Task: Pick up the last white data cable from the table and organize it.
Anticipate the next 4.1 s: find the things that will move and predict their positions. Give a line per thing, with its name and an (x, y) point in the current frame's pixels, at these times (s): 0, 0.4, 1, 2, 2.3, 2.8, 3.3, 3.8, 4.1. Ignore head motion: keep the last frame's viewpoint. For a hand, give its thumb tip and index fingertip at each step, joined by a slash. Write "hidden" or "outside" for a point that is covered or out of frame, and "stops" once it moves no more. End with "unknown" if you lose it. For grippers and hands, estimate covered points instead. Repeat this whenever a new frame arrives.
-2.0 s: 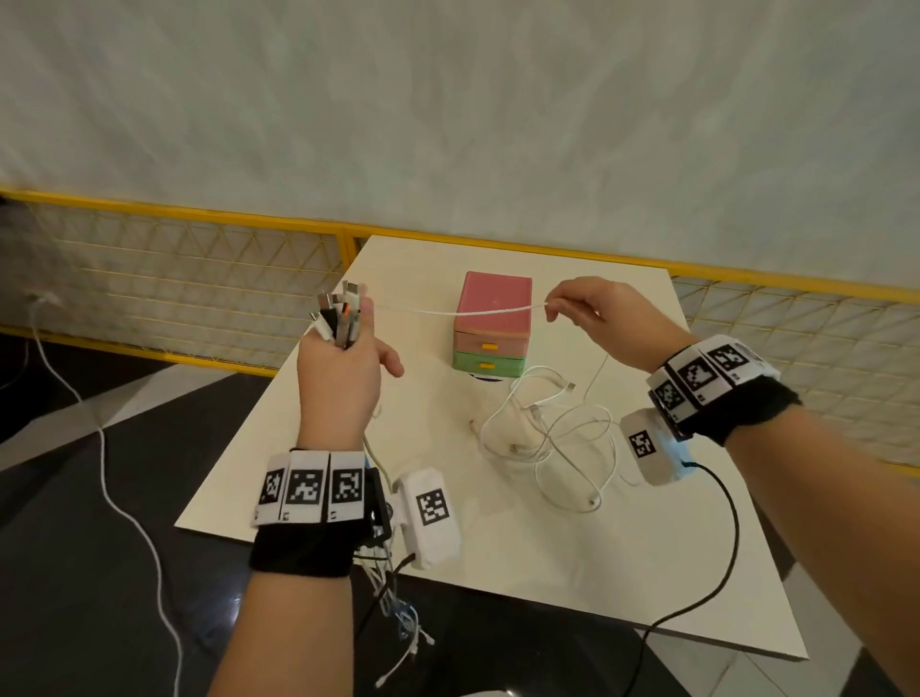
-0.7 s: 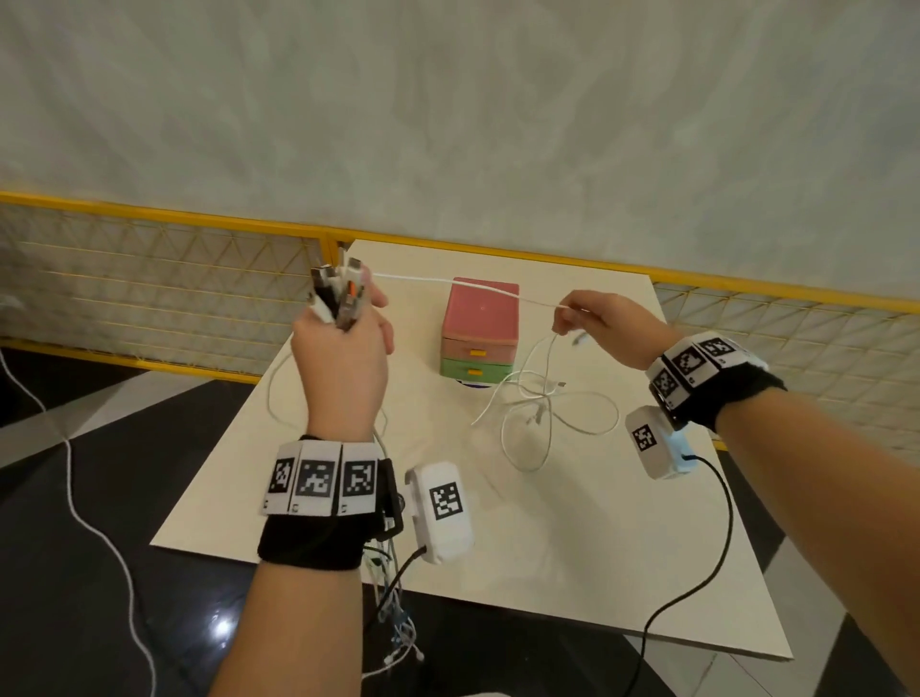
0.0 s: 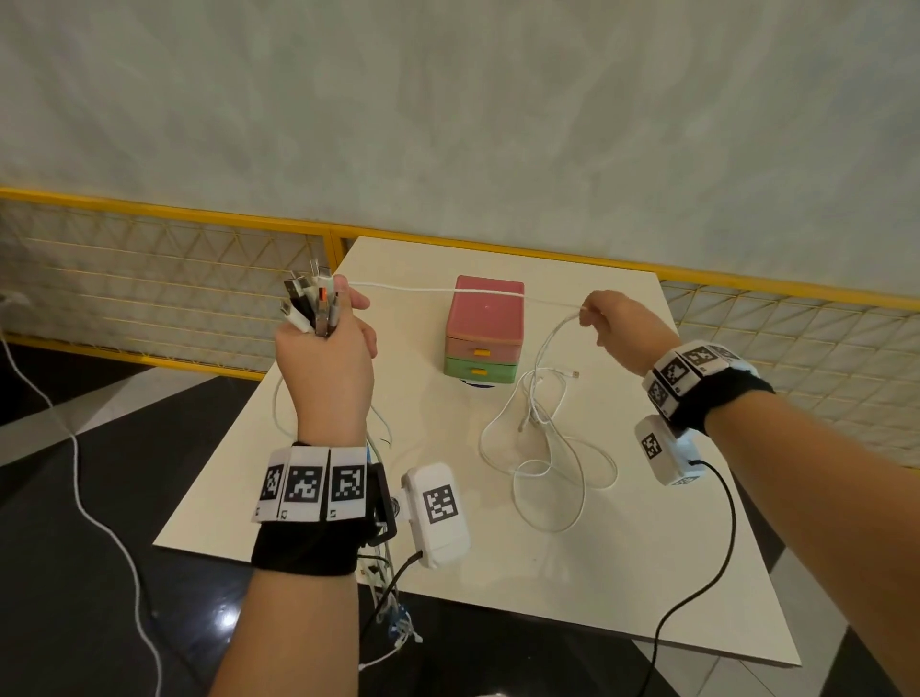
bundle of data cables: (312, 306) (339, 307) (461, 296) (439, 316) (434, 334) (409, 373) (462, 475) (440, 546) (440, 539)
white data cable: (563, 305) (597, 277) (546, 290) (486, 316) (547, 254) (542, 448) hidden hidden hidden
left hand: (335, 274)/(363, 303) (356, 289)/(349, 280) (480, 294)/(488, 311) (463, 301)/(464, 339) (462, 326)/(458, 355) (450, 359)/(457, 382) (527, 454)/(555, 549) (318, 347)/(335, 457) (293, 339)/(306, 452)
right hand: (593, 313)/(584, 325) (613, 273)/(602, 287) (563, 284)/(559, 296) (526, 317)/(515, 280) (543, 256)/(534, 256) (569, 427)/(565, 444) (456, 591)/(450, 531) (488, 572)/(501, 579) (515, 598)/(528, 593)

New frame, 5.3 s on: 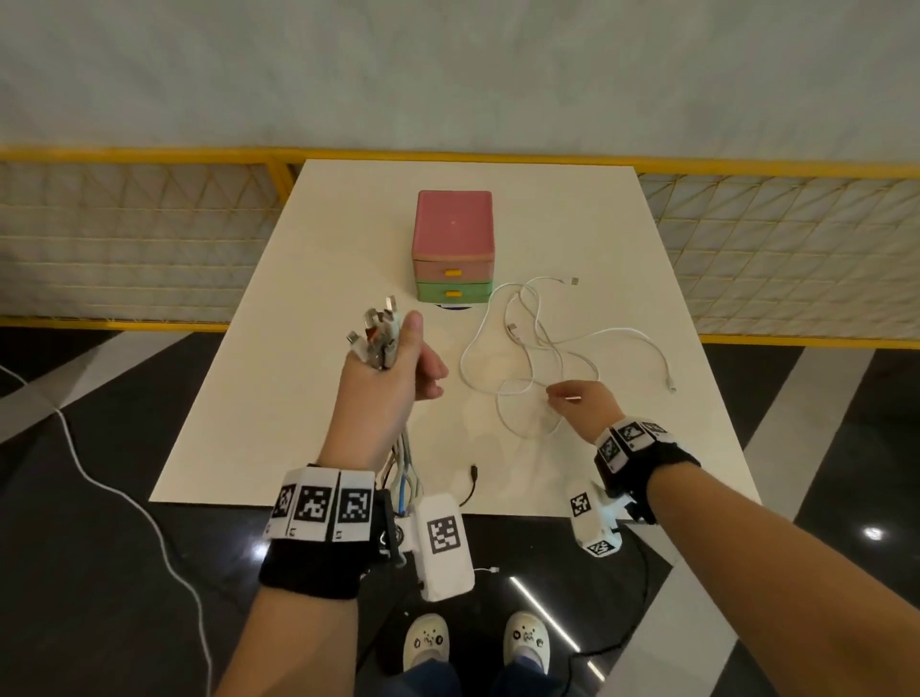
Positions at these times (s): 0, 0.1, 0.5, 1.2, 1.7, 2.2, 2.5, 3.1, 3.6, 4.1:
bundle of data cables: (381, 339) (398, 346) (452, 325) (407, 288) (433, 295) (415, 377) (336, 374) (349, 263) (408, 264) (311, 261)
white data cable: (525, 388) (516, 390) (472, 398) (473, 307) (473, 364) (475, 365) (493, 336) (506, 266) (478, 267) (502, 234)
left hand: (414, 311)/(437, 368) (430, 316)/(462, 359) (485, 321)/(505, 330) (434, 261)/(463, 274) (459, 274)/(486, 307) (374, 226)/(409, 251) (275, 195)/(290, 219) (377, 259)/(395, 284) (421, 267)/(305, 167) (350, 244)/(360, 274)
right hand: (549, 401)/(541, 394) (536, 387)/(527, 376) (482, 422)/(480, 404) (479, 329)/(466, 337) (490, 368)/(465, 370) (500, 376)/(474, 386) (571, 346)/(567, 375) (543, 273)/(546, 299) (499, 269)/(505, 292) (543, 234)/(549, 261)

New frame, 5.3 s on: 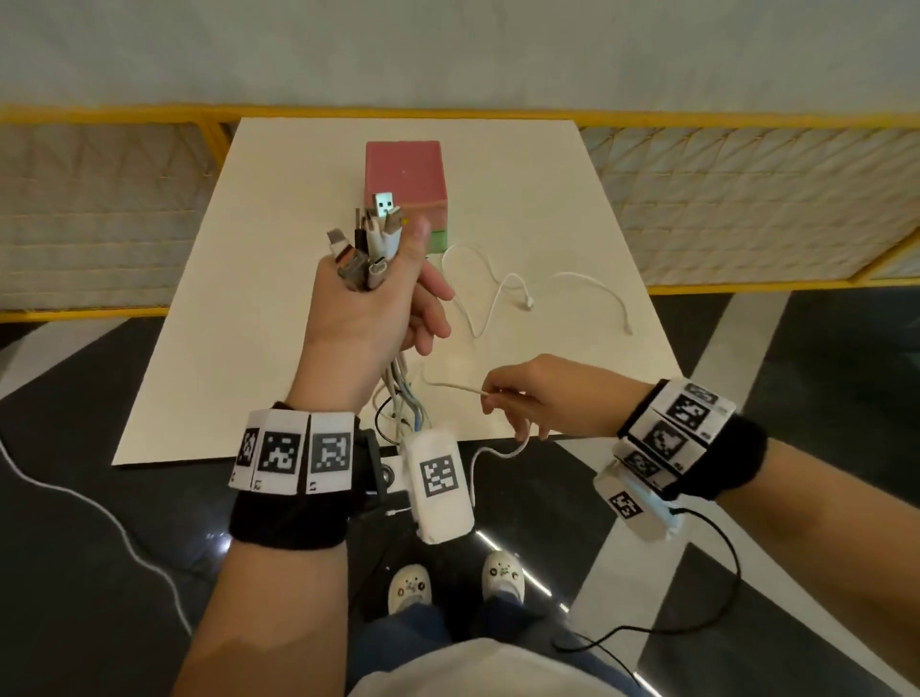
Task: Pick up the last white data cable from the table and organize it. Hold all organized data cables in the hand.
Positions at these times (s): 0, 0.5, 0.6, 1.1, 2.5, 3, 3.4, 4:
bundle of data cables: (402, 395) (445, 415) (425, 352) (414, 356) (400, 370) (429, 339) (397, 352) (410, 259)
white data cable: (506, 280) (506, 280) (506, 280) (506, 280) (479, 300) (490, 316) (522, 300) (543, 283)
left hand: (418, 212)/(441, 295) (471, 233)/(499, 308) (412, 198)/(442, 290) (322, 169)/(355, 258) (397, 247)/(425, 265) (417, 201)/(441, 216) (438, 189)/(453, 200) (439, 248)/(421, 193)
right hand: (488, 396)/(488, 408) (422, 366)/(410, 347) (425, 377)/(427, 381) (467, 395)/(469, 399) (488, 314)/(452, 282) (499, 326)/(477, 307) (549, 311)/(536, 327) (573, 280)/(557, 297)

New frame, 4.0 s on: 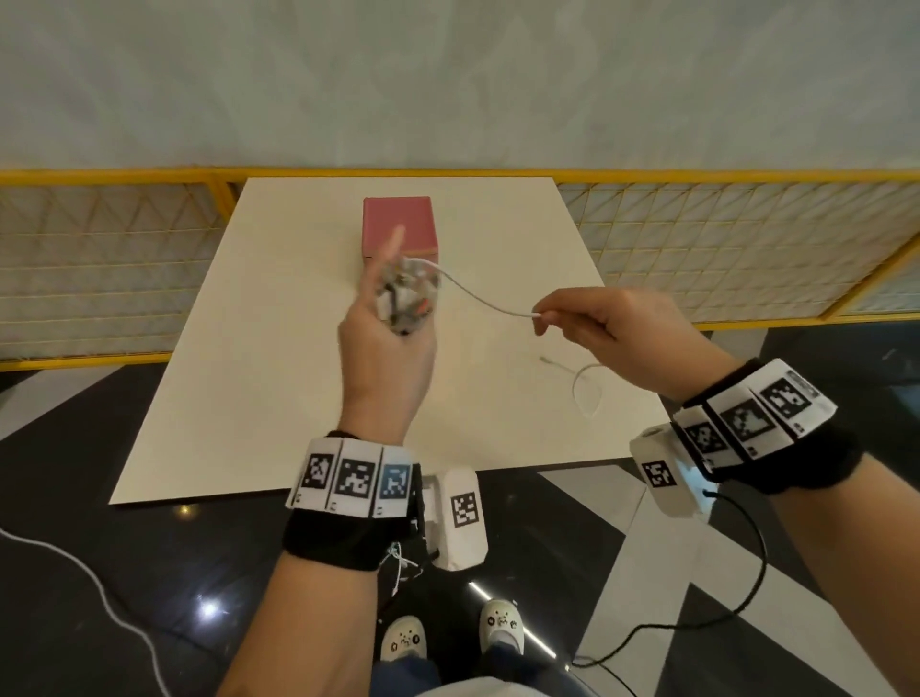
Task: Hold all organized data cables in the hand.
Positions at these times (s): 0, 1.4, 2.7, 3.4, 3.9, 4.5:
bundle of data cables: (407, 297) (450, 436) (510, 311) (505, 397) (511, 381) (517, 389)
left hand: (432, 288)/(416, 243) (530, 303)/(526, 327) (503, 250)/(528, 256) (544, 276)/(537, 285) (552, 272)/(528, 278) (545, 264)/(523, 290)
right hand: (548, 313)/(535, 329) (462, 407)/(447, 360) (468, 326)/(495, 348) (474, 328)/(486, 327) (479, 311)/(493, 304) (482, 301)/(501, 321)

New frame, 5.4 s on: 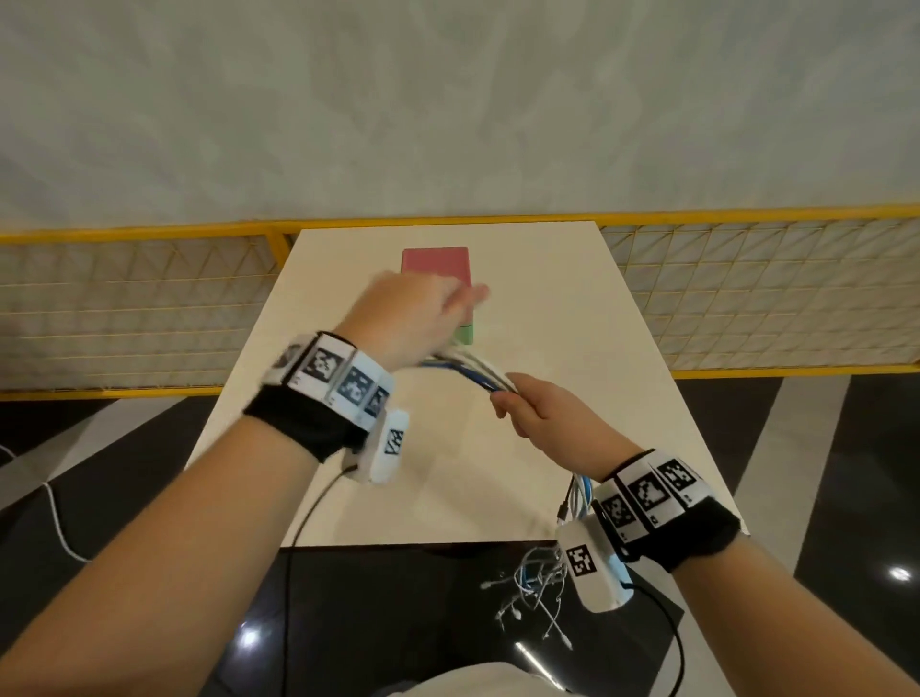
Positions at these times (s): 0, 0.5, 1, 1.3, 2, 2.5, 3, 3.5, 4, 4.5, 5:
bundle of data cables: (474, 371) (486, 372) (457, 347) (454, 354) (488, 390) (517, 453) (458, 306) (436, 178) (402, 174) (470, 286) (499, 346)
left hand: (483, 284)/(459, 314) (464, 287)/(468, 271) (412, 255)/(422, 239) (464, 288)/(461, 336) (482, 289)/(489, 295) (474, 288)/(456, 341) (471, 313)/(448, 348) (381, 115)/(391, 180) (301, 112)/(322, 172) (440, 237)/(439, 274) (482, 286)/(469, 249)
right hand: (496, 392)/(502, 415) (502, 407)/(513, 439) (501, 388)/(499, 409) (471, 356)/(470, 372) (473, 348)/(452, 372) (430, 348)/(424, 342) (466, 316)/(467, 317) (466, 354)/(472, 357) (472, 349)/(470, 358) (540, 278)/(507, 252) (458, 327)/(453, 236)

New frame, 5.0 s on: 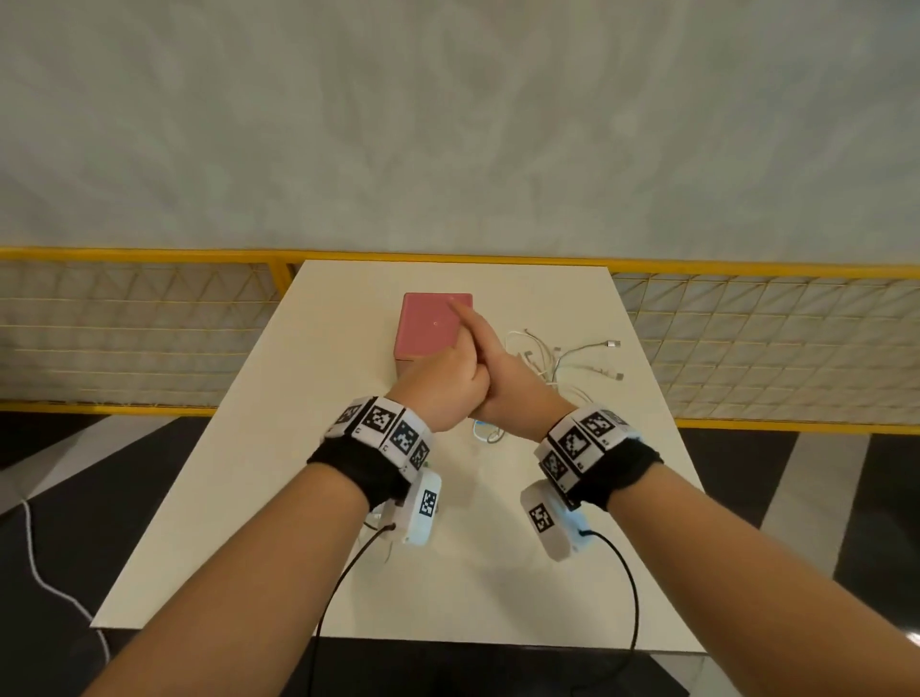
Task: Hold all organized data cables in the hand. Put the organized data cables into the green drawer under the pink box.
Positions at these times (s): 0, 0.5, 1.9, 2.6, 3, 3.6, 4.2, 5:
bundle of data cables: (496, 428) (505, 384) (457, 420) (458, 400) (475, 358) (515, 384) (537, 388) (551, 388)
left hand: (480, 359)/(469, 314) (460, 404)/(439, 435) (449, 412)/(425, 412) (443, 405)/(434, 406) (465, 376)/(491, 330) (565, 413)/(566, 374) (539, 330)/(561, 310) (543, 375)/(545, 358)
right hand: (451, 404)/(451, 305) (530, 378)/(538, 351) (491, 433)/(493, 432) (443, 422)/(438, 395) (466, 383)/(468, 403) (488, 399)/(486, 397) (501, 409)/(495, 416) (519, 399)/(517, 407)

